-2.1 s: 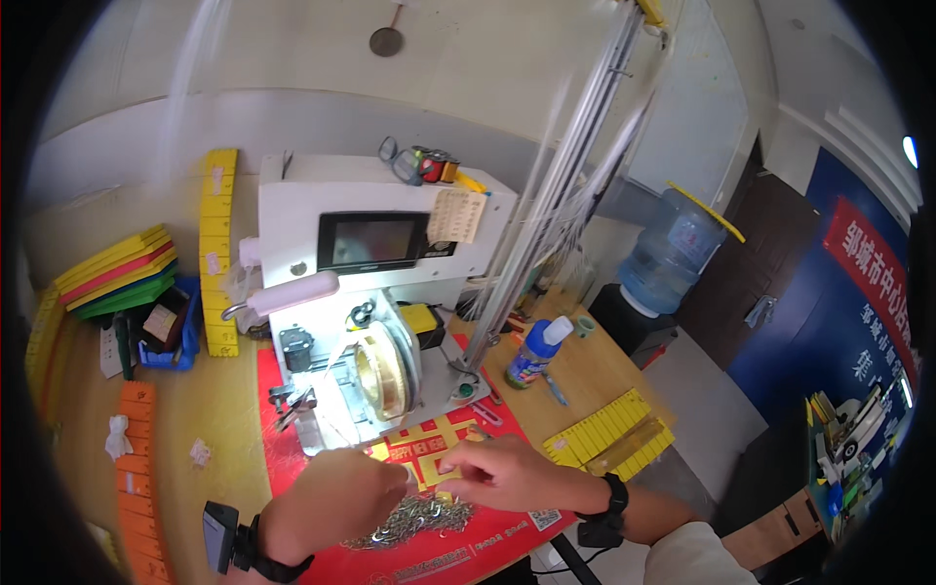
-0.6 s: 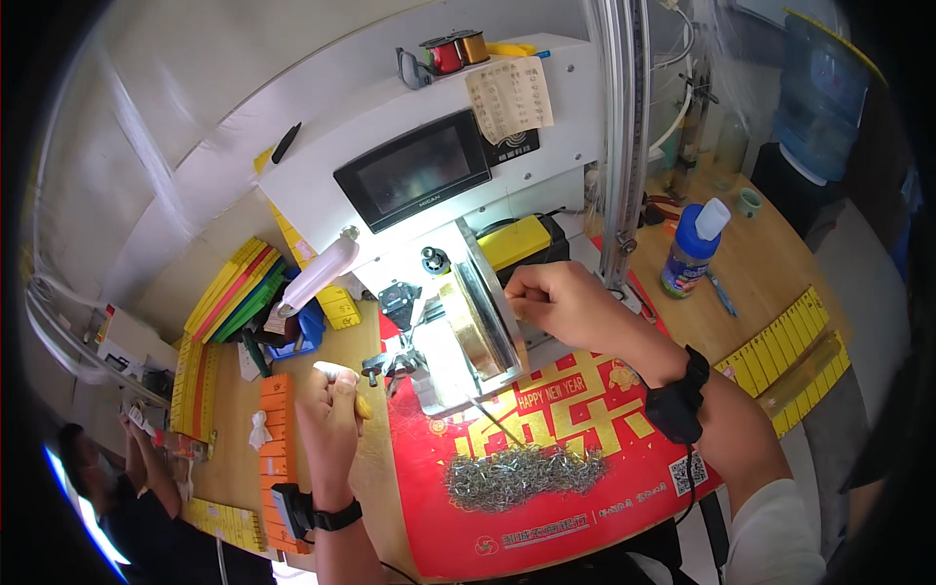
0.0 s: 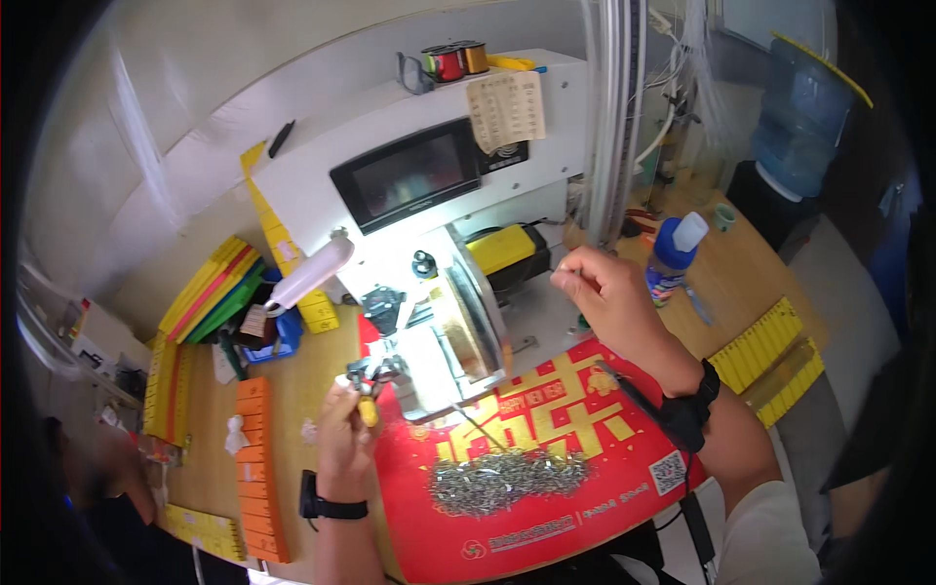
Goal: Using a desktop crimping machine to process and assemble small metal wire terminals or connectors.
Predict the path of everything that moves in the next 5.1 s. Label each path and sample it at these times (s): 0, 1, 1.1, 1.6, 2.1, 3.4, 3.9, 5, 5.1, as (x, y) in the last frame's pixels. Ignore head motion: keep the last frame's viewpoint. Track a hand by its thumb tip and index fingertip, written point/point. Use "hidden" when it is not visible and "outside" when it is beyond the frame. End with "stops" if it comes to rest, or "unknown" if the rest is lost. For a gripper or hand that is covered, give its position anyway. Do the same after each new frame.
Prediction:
left hand: (352, 384)/(362, 381) (347, 385)/(358, 384) (350, 385)/(359, 383) (358, 384)/(369, 389) (318, 376)/(323, 364) (389, 422)/(392, 418) (394, 339)/(405, 323) (406, 403)/(403, 408) (406, 405)/(403, 410)
right hand: (562, 277)/(570, 274) (627, 259)/(632, 259) (620, 268)/(623, 267) (623, 285)/(621, 283) (490, 471)/(479, 444) (410, 364)/(410, 371) (404, 334)/(404, 329) (476, 418)/(455, 405) (485, 417)/(462, 401)

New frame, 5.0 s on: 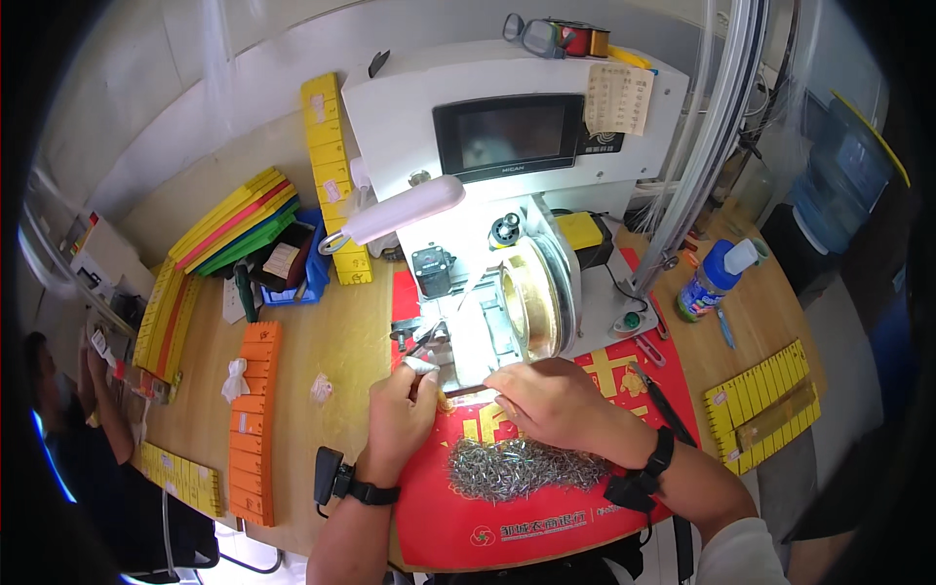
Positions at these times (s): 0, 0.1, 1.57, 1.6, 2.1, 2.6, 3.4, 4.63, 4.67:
left hand: (432, 375)/(427, 379) (432, 377)/(427, 382) (422, 386)/(422, 380) (421, 386)/(422, 380) (419, 376)/(420, 373) (416, 373)/(418, 374) (407, 373)/(406, 368) (429, 405)/(434, 399) (430, 405)/(435, 399)
right hand: (507, 400)/(490, 383) (518, 400)/(501, 381) (661, 337)/(655, 325) (663, 335)/(658, 324) (691, 385)/(682, 379) (685, 415)/(681, 413) (662, 415)/(660, 405) (673, 428)/(682, 412) (675, 427)/(684, 413)

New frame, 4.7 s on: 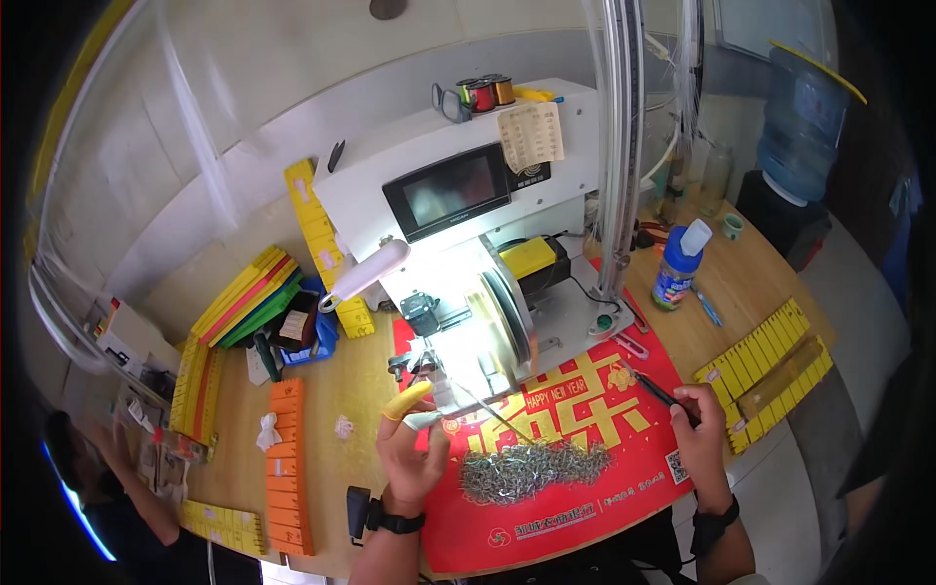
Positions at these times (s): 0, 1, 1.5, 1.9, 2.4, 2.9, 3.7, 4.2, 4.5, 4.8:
black thread snips: (660, 395) (682, 373) (659, 359) (605, 382) (495, 332) (560, 373) (464, 407) (469, 399) (603, 413) (618, 420)
left hand: (436, 424)/(438, 418) (463, 414)/(460, 404) (464, 413)/(460, 403) (462, 410)/(459, 403) (461, 410)/(460, 402) (421, 408)/(419, 397) (399, 360)/(398, 357) (402, 359)/(403, 353) (302, 360)/(303, 352) (288, 341)/(278, 326)
right hand: (675, 412)/(679, 396) (663, 383)/(669, 372) (637, 377)/(645, 363) (551, 397)/(554, 377) (449, 361)/(445, 335) (502, 390)/(511, 367) (472, 447)/(455, 418) (479, 438)/(464, 411) (615, 442)/(599, 423) (661, 412)/(654, 390)

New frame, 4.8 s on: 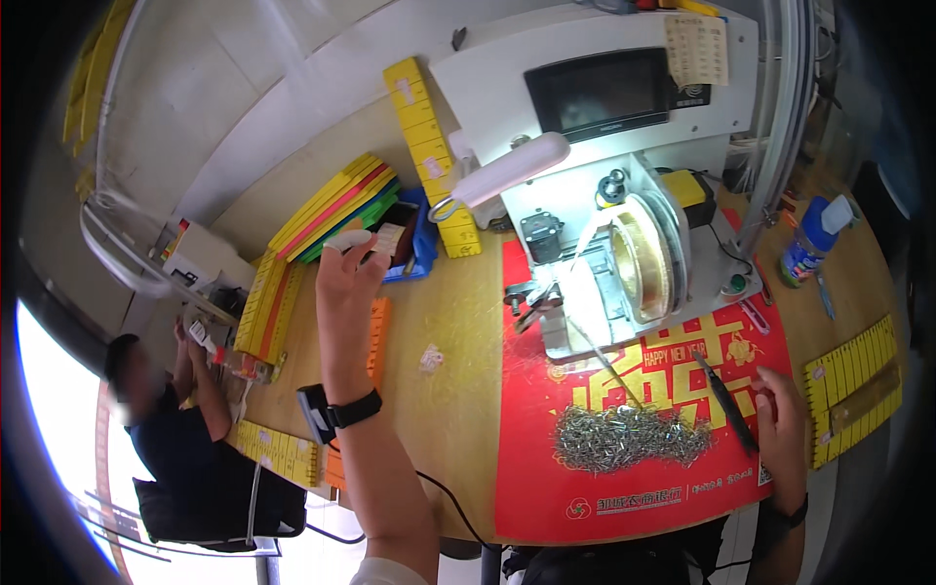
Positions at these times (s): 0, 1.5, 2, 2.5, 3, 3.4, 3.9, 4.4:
right hand: (762, 398)/(762, 372) (740, 399)/(744, 374) (759, 400)/(767, 366) (777, 548)/(782, 489) (656, 365)/(640, 335) (643, 337)/(621, 280) (693, 450)/(692, 412) (665, 445)/(675, 421)

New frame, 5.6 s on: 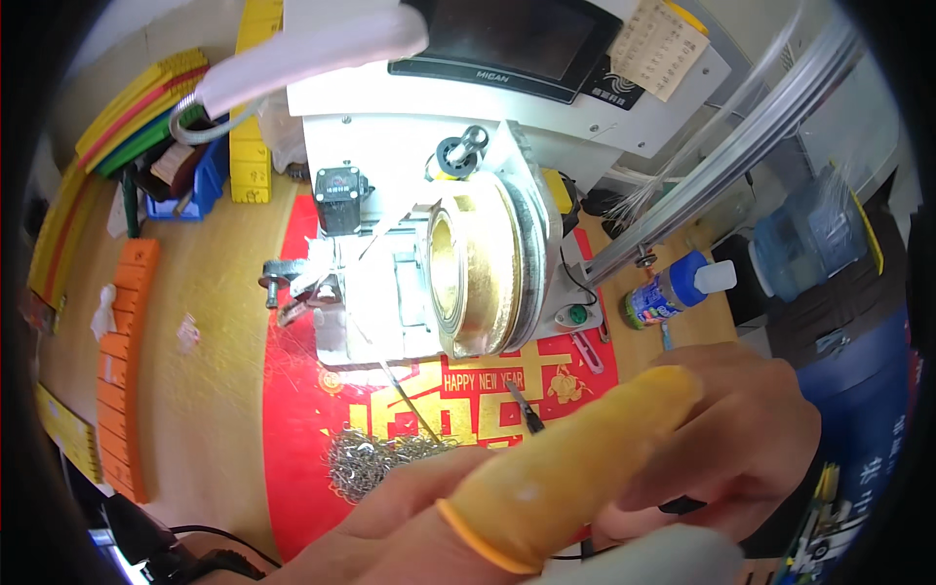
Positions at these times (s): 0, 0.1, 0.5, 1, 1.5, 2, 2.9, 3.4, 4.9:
left hand: (627, 538)/(656, 457) (646, 535)/(674, 457) (634, 539)/(660, 469) (657, 571)/(685, 506) (664, 572)/(689, 514) (417, 530)/(403, 404) (304, 282)/(297, 286) (307, 289)/(311, 273) (378, 375)/(379, 374)
right hand: (605, 551)/(615, 495) (615, 551)/(637, 481) (647, 537)/(658, 474) outside/(483, 549) outside/(344, 552) (612, 559)/(625, 468) (375, 270)/(367, 280) (373, 275)/(367, 288) (714, 297)/(729, 287)

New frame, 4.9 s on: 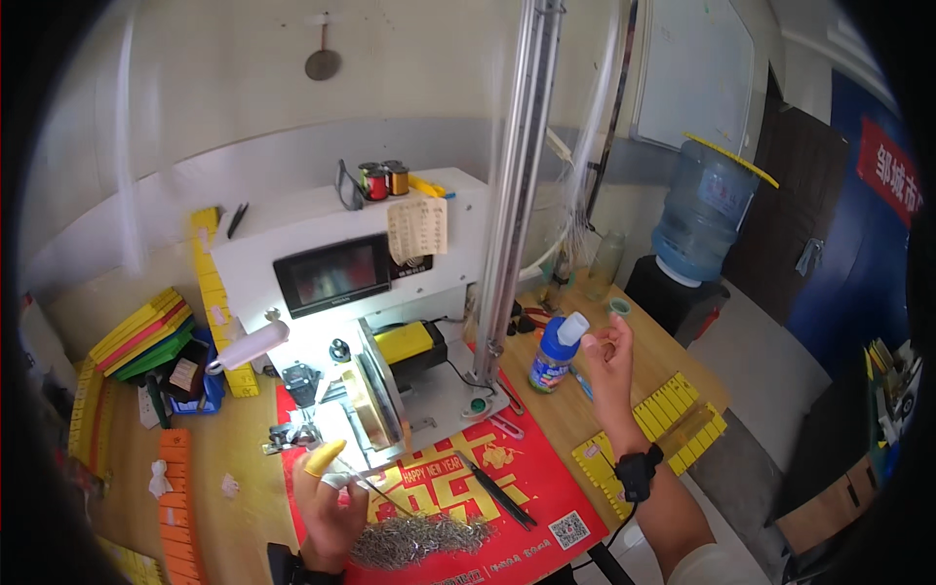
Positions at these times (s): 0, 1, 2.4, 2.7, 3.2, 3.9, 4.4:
small white glue bottle with blue nozzle: (572, 329) (587, 316) (398, 463) (398, 464) (394, 466) (412, 470) (404, 455)
right hand: (584, 342)/(600, 324) (576, 319)/(583, 323) (425, 471)/(427, 451) (415, 473)/(419, 452) (403, 474)/(407, 455) (397, 472)/(401, 448) (388, 460)/(392, 442)

